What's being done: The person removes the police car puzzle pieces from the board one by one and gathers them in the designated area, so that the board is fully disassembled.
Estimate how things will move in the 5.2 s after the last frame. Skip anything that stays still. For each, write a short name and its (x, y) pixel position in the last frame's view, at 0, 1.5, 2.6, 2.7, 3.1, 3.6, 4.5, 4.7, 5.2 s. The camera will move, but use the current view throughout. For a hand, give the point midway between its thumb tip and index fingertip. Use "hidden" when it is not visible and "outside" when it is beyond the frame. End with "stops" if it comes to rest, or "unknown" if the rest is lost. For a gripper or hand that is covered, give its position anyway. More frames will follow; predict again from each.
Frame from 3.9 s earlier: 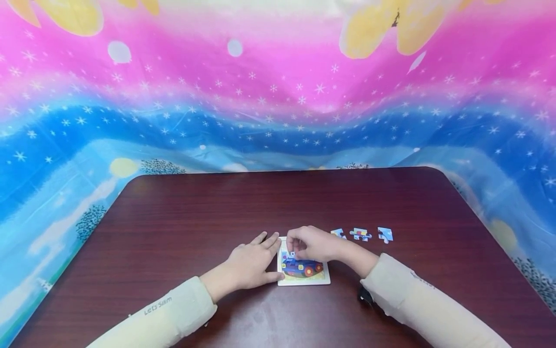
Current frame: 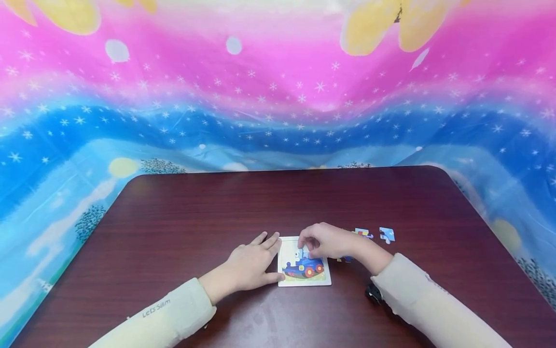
blue puzzle piece with windshield and yellow dot: (304, 258) (304, 257) (314, 256) (318, 256) (333, 254) (353, 254) (369, 255) stops
right hand: (307, 255) (307, 252) (319, 246) (322, 246) (335, 245) (358, 244) (370, 245) (371, 243) (351, 243)

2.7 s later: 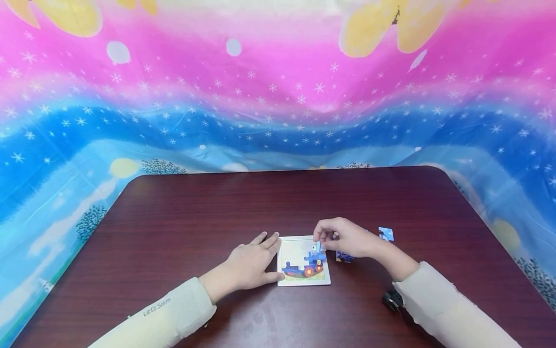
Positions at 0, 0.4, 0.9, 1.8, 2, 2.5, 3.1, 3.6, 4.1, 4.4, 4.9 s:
blue puzzle piece with windshield and yellow dot: (317, 255) (332, 254) (352, 254) (368, 254) stops
right hand: (321, 245) (334, 244) (357, 244) (370, 245) (370, 243) (351, 243) (319, 254) (312, 262) (312, 265) (312, 265) (314, 260)

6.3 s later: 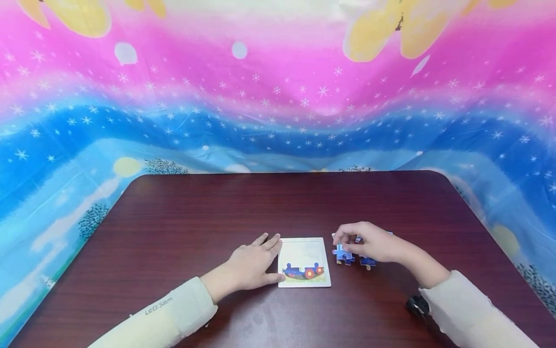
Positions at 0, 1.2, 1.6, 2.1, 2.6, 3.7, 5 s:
blue puzzle piece with car rear window: (344, 254) (393, 256) stops
right hand: (342, 248) (391, 250) (396, 250) (383, 245) (334, 244) (296, 270) (295, 267)

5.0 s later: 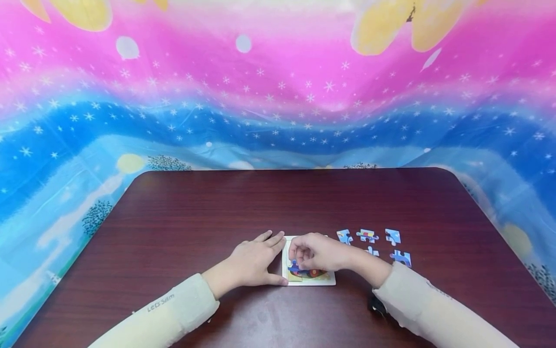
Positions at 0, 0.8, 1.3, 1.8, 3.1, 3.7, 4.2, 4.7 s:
corner puzzle piece with car bumper: (296, 271) (326, 272) (351, 272) (360, 279) stops
right hand: (299, 266) (328, 267) (353, 263) (363, 270) (320, 268) (319, 272) stops

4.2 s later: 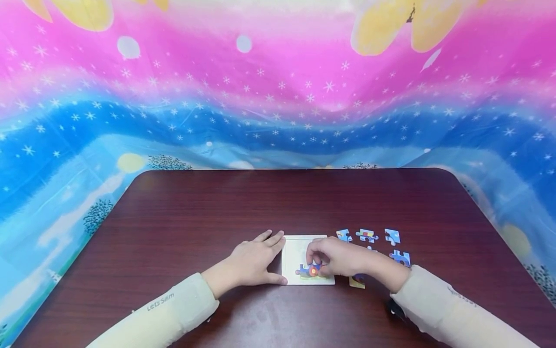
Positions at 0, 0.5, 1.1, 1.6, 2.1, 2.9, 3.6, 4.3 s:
edge puzzle piece with front wheel: (309, 272) (308, 272) (310, 270) (317, 272) (327, 272) (371, 275) (381, 279) (380, 279)
right hand: (318, 271) (315, 271) (315, 269) (322, 271) (336, 272) (377, 272) (386, 274) (359, 262)

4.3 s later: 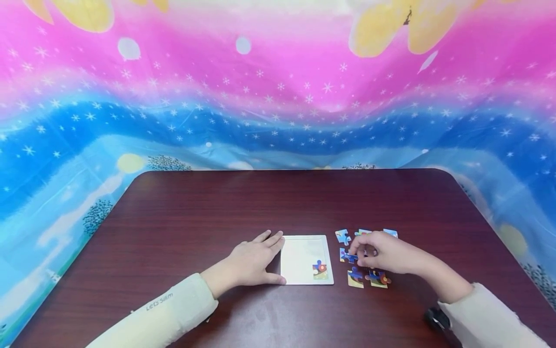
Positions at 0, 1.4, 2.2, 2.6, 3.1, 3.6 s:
corner puzzle piece with rear wheel: (320, 271) (320, 271) (320, 270) (324, 269) (342, 268) (370, 264)
right hand: (357, 261) (324, 266) (323, 266) (327, 264) (347, 261) (374, 258)

